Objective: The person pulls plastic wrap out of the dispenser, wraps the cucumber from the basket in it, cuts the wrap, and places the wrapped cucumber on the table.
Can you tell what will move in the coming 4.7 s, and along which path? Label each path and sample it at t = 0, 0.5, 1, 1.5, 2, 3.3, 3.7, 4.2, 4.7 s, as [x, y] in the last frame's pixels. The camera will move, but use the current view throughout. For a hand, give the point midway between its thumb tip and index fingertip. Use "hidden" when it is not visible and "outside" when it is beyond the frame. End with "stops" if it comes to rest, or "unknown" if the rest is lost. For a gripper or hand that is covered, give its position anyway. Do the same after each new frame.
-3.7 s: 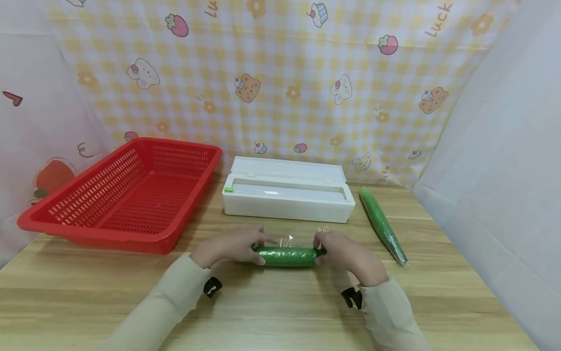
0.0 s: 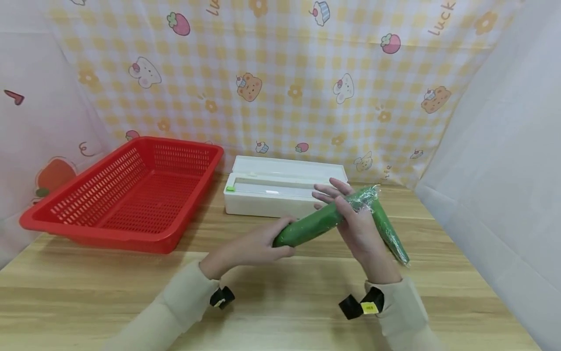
green cucumber in plastic wrap: [317, 223] [330, 227] [328, 245] [338, 226] [335, 224] [331, 219] [336, 230] [311, 226] [299, 231]
left hand: [296, 239] [295, 244] [301, 286] [303, 247] [296, 245] [282, 220] [289, 232] [269, 237] [278, 227]
right hand: [330, 188] [380, 192] [414, 201] [415, 191] [432, 197] [434, 194] [468, 206] [342, 209] [319, 249]

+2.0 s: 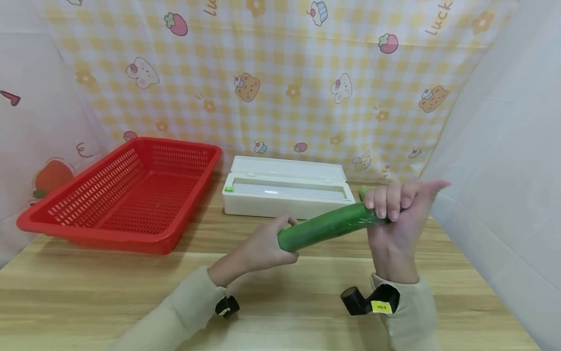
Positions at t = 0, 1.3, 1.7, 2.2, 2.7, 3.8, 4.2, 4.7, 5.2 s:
green cucumber in plastic wrap: [333, 223] [330, 219] [335, 230] [310, 226] [298, 231] [292, 234] [296, 231] [350, 195] hidden
left hand: [295, 245] [281, 220] [288, 232] [268, 237] [276, 227] [275, 233] [277, 228] [264, 212] unknown
right hand: [430, 197] [431, 193] [465, 205] [341, 209] [318, 249] [307, 242] [311, 238] [368, 213] unknown

